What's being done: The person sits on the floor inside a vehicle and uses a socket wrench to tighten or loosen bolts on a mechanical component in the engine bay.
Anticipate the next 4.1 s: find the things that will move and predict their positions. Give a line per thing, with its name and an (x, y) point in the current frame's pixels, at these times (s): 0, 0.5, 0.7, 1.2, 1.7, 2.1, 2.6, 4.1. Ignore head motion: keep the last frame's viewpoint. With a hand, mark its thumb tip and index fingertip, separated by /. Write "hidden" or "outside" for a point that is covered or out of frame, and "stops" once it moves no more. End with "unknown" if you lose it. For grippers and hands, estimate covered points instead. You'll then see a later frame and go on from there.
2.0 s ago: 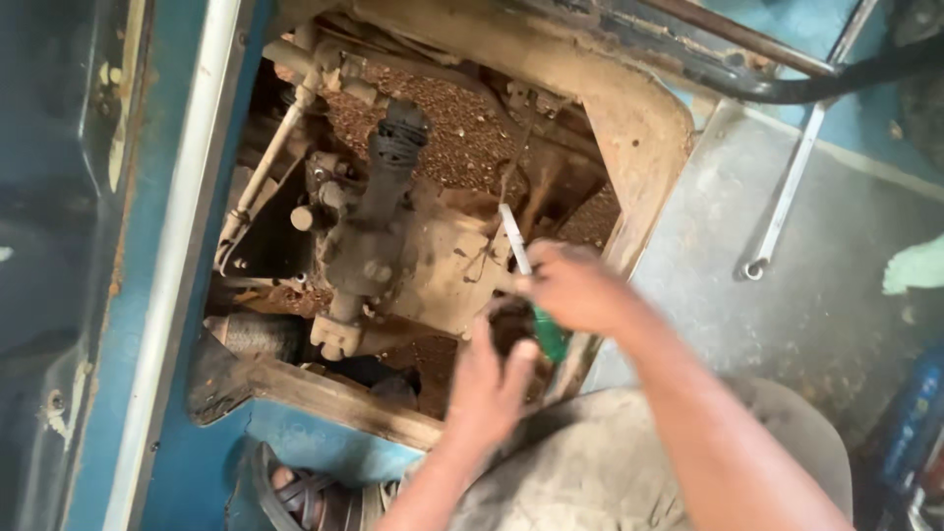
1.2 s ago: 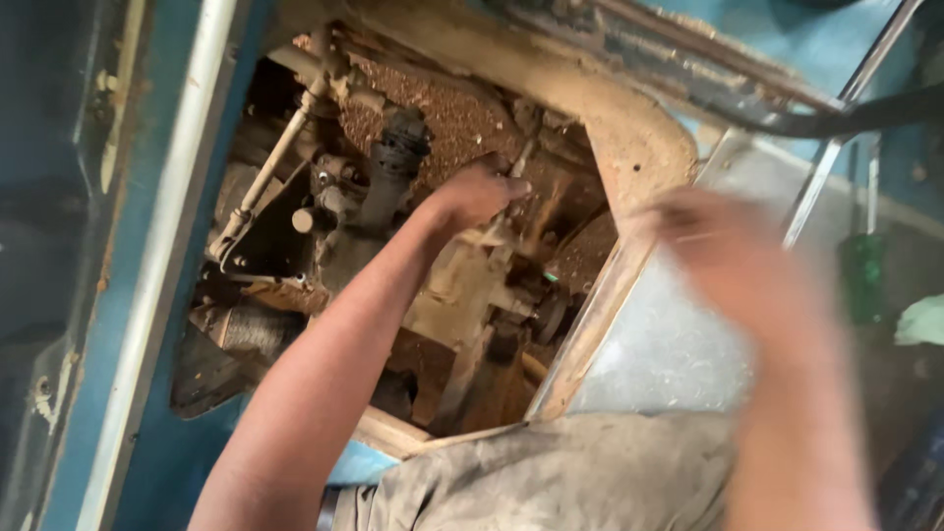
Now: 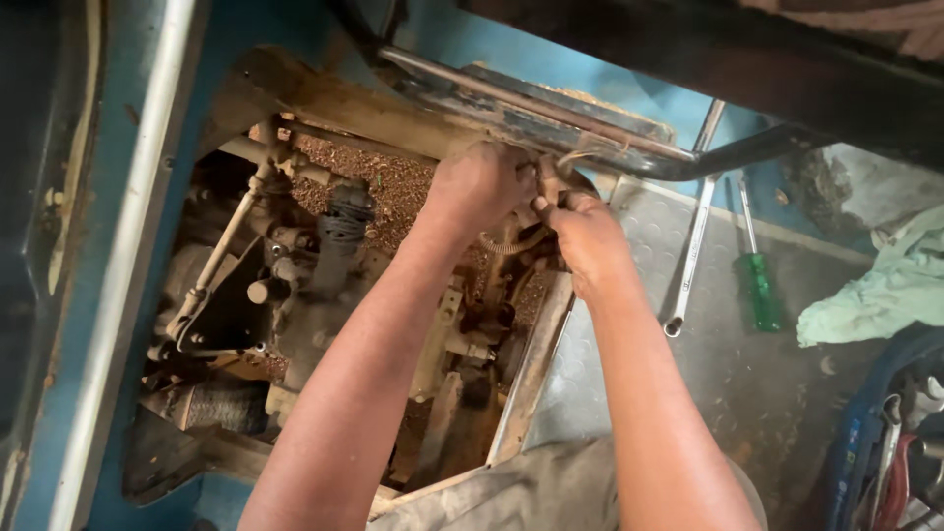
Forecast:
dusty wire with connector: (528, 236) (559, 228) (596, 218) (642, 191) (595, 172) (586, 195) (684, 379) (684, 379)
left hand: (529, 171)/(516, 170) (502, 127)/(507, 135) (506, 151)/(506, 126) (608, 121)/(606, 128) (583, 187)/(558, 173) (584, 198)/(546, 169) (317, 440)/(312, 423) outside
right hand: (539, 204)/(532, 201) (567, 187)/(582, 163) (598, 190)/(603, 176) (603, 184)/(604, 166) (587, 182)/(586, 173) (621, 178)/(623, 184) (556, 204)/(569, 197) (559, 482)/(559, 441)

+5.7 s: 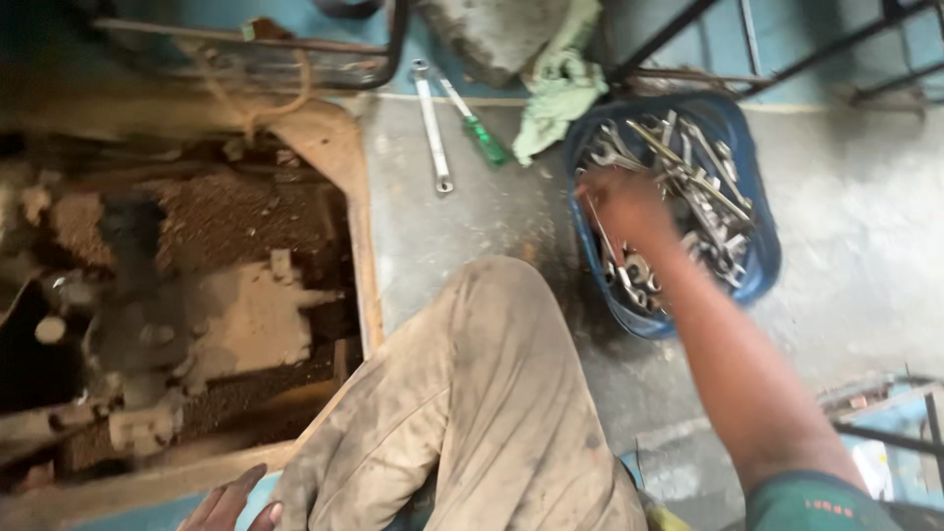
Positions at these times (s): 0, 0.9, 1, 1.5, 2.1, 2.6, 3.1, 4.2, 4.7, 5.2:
long chrome extension bar: hidden (637, 183) (637, 183) (637, 183) (637, 183) (637, 183) (661, 208) outside outside outside
short steel extension bar: hidden (610, 156) (559, 205) (286, 432) (252, 455) (602, 182) hidden hidden hidden (355, 302)
right hand: (586, 192)/(585, 186) (597, 184)/(599, 176) (549, 181)/(548, 191) (235, 371)/(249, 364) (286, 511)/(273, 479) (594, 193)/(606, 178) (637, 223)/(635, 230) (204, 403)/(225, 386) (185, 440)/(218, 404) (316, 192)/(321, 215)

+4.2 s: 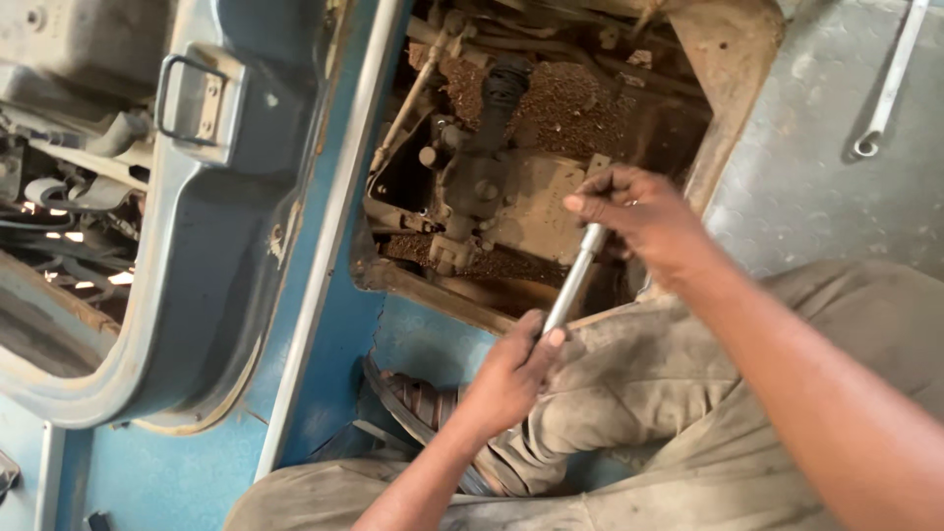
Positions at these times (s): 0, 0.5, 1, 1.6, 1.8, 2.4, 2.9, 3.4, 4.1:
long chrome extension bar: (568, 292) (572, 326) (569, 391) (544, 318) (523, 309) (483, 366) (457, 331) (460, 313) (483, 318)
short steel extension bar: hidden hidden (748, 183) (693, 215) (679, 223) (644, 243) (581, 247) (600, 246) (571, 215)
left hand: (564, 330)/(559, 339) (560, 310)/(590, 335) (576, 405)/(575, 399) (537, 327)/(543, 337) (517, 312)/(525, 324) (540, 337)/(534, 338) (502, 326)/(488, 324) (509, 334)/(496, 315) (542, 336)/(556, 347)
right hand: (569, 202)/(581, 200) (538, 223)/(566, 212) (807, 31)/(785, 65) outside outside (629, 270)/(641, 259) (581, 257)/(585, 249) (582, 285)/(590, 280) (592, 194)/(567, 184)

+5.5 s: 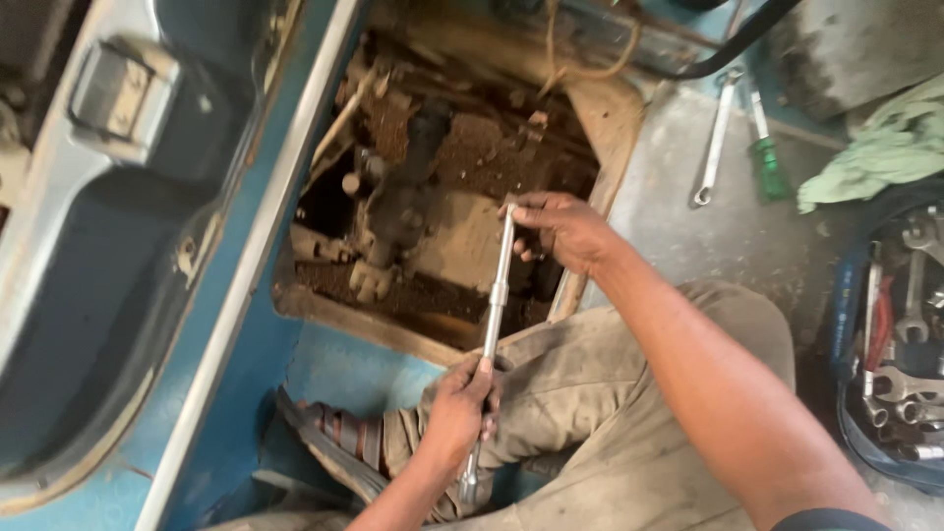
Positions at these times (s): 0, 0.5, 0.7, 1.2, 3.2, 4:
long chrome extension bar: (484, 386) (498, 421) (520, 420) (534, 390) (432, 375) (425, 384)
short steel extension bar: (504, 254) (531, 270) (570, 266) (570, 257) (365, 253) (333, 315)
sliding T-handle bar: hidden hidden hidden hidden (702, 262) outside
left hand: (488, 360)/(498, 381) (490, 369)/(497, 433) (518, 377)/(531, 427) (546, 371)/(550, 372) (412, 323)/(414, 332) (389, 339)/(396, 356)
right hand: (518, 210)/(504, 213) (553, 215)/(524, 209) (593, 209)/(572, 213) (594, 210)/(572, 207) (725, 316)/(730, 290) (470, 513)/(446, 514)

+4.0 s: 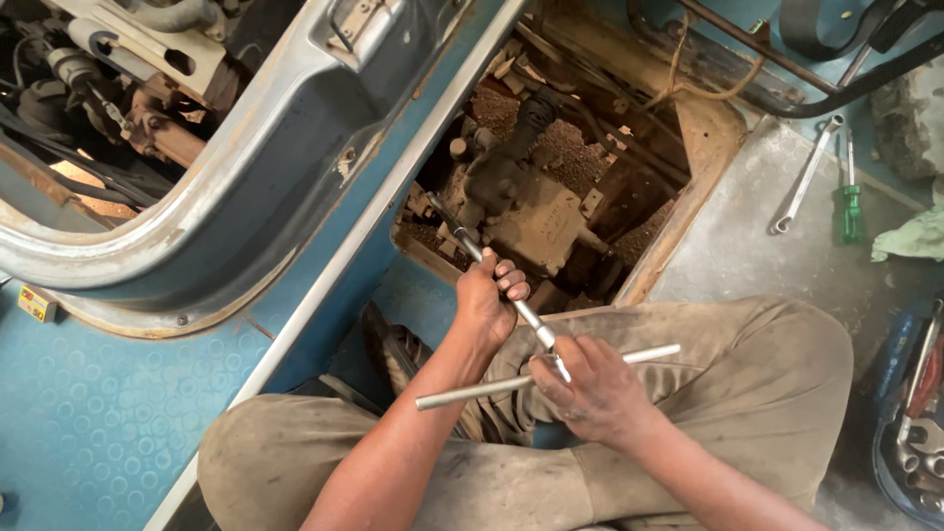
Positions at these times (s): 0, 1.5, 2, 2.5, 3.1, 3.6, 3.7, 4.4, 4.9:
long chrome extension bar: (509, 292) (531, 266) (533, 277) (535, 288) (582, 333) (587, 326) (586, 329) (588, 333) (559, 315)
short steel extension bar: (448, 218) (567, 205) (564, 224) (560, 242) (624, 262) (611, 263) (611, 268) (615, 268) (586, 253)
chrome socket: hidden hidden hidden outside (738, 131) (675, 152) (675, 148) (690, 153) (667, 118)
left hand: (486, 249)/(490, 263) (536, 275)/(551, 291) unknown
right hand: (548, 378)/(538, 360) outside outside outside (747, 167)/(759, 111) (701, 169)/(681, 121) (696, 167)/(678, 118) (708, 168)/(688, 126) (665, 140)/(663, 103)

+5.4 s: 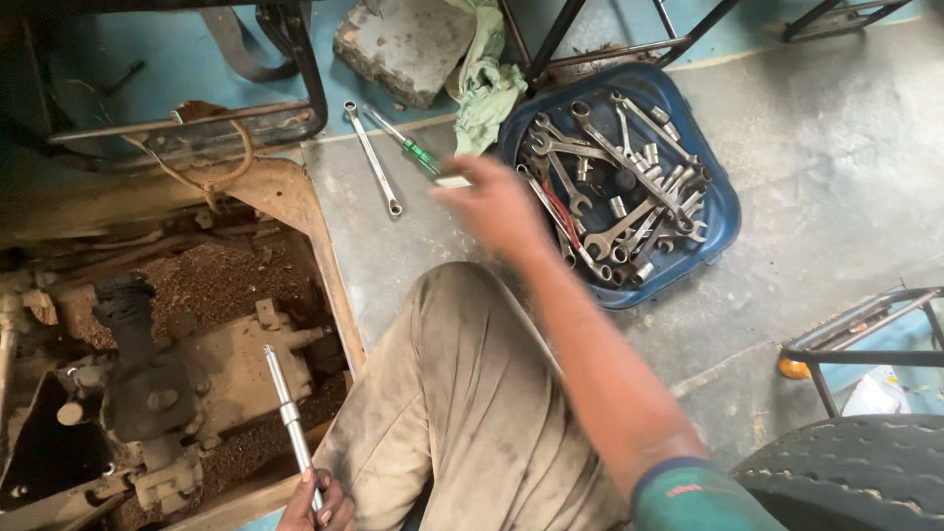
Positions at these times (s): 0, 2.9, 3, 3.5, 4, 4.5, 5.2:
long chrome extension bar: (307, 469) (267, 489) (281, 516) outside outside outside outside
short steel extension bar: (280, 383) (244, 434) (250, 452) (231, 408) (219, 444) (226, 439) (254, 438)
chrome socket: hidden hidden (491, 154) (215, 340) (150, 369) (160, 374) (228, 382)
left hand: (305, 473)/(323, 485) (298, 458)/(323, 462) (297, 465)/(322, 470) (268, 521)/(309, 530) outside outside outside
right hand: (443, 201)/(448, 181) (587, 131)/(588, 120) (503, 162)/(499, 142) (223, 345)/(197, 329) (161, 361)/(134, 340) (159, 360)/(136, 347) (205, 374)/(212, 379)

